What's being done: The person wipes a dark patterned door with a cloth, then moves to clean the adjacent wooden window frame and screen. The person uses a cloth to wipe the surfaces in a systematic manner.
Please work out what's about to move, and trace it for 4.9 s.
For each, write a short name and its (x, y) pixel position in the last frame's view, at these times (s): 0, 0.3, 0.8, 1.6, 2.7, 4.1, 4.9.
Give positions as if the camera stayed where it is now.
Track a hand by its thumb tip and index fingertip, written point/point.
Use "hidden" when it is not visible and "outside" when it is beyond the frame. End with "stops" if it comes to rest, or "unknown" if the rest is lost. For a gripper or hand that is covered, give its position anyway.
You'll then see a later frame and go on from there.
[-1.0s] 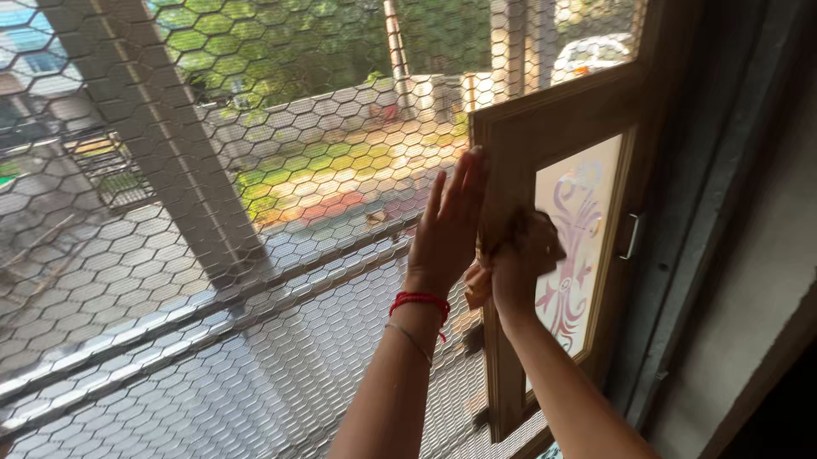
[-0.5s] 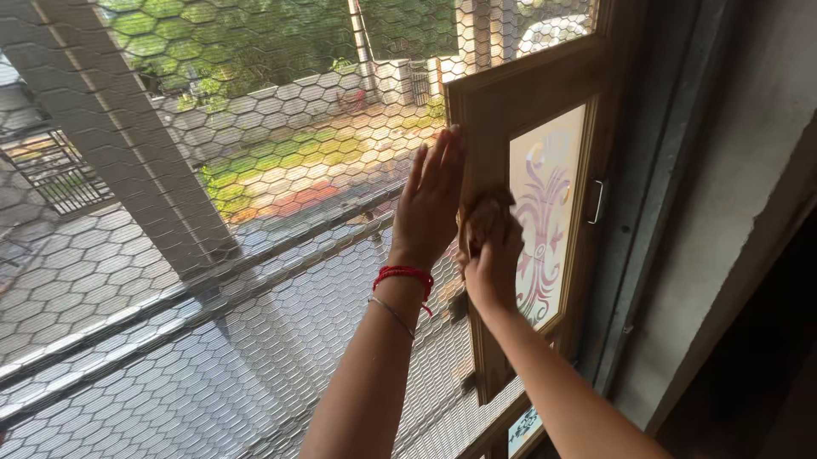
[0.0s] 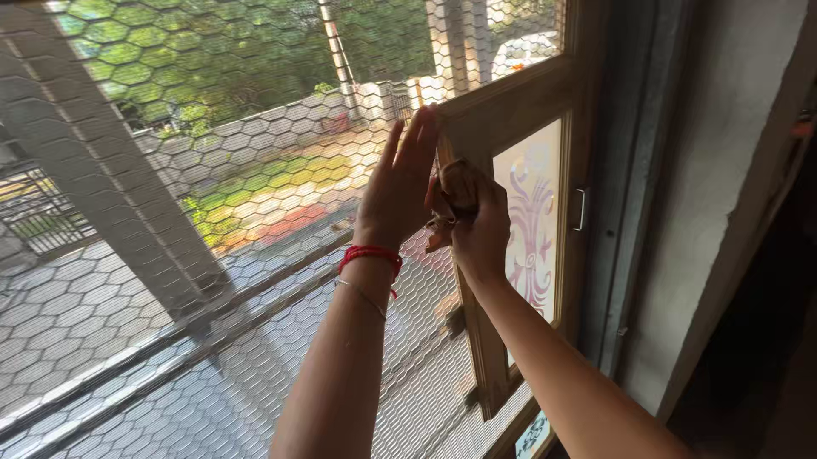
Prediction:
brown cleaning cloth: (456, 195) (457, 232) (438, 171) (460, 199) (529, 139) (554, 128) (542, 136)
left hand: (430, 175)/(431, 118) (427, 178)/(426, 117) (425, 180)/(417, 125) (419, 180)/(425, 123) (457, 182)/(455, 120) (473, 178)/(473, 115) (472, 173)/(477, 111)
right hand: (467, 213)/(469, 173) (467, 247)/(472, 217) (458, 187)/(439, 142) (456, 218)/(466, 185) (528, 141)/(523, 117) (552, 143)/(546, 124) (554, 147)/(547, 132)

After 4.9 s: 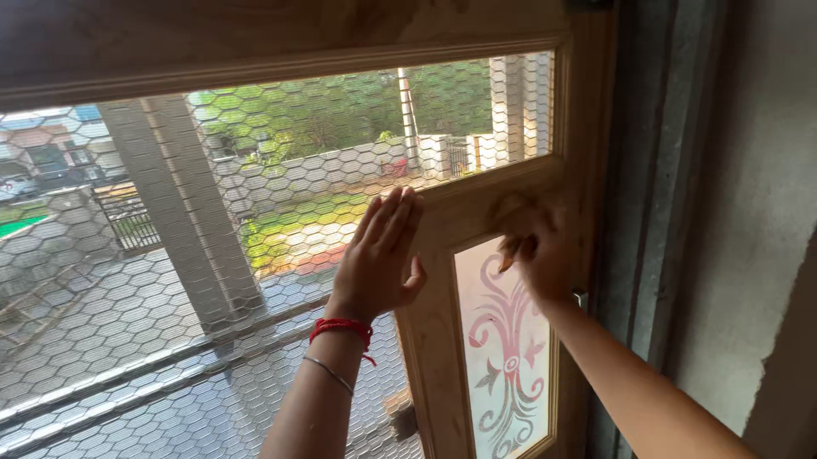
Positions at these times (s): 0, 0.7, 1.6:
brown cleaning cloth: (518, 224) (435, 209) (539, 191)
left hand: (415, 257)/(418, 197) (408, 241)/(393, 178) (426, 261)/(432, 203)
right hand: (531, 237)/(524, 221) (441, 236)/(439, 193) (548, 208)/(548, 177)

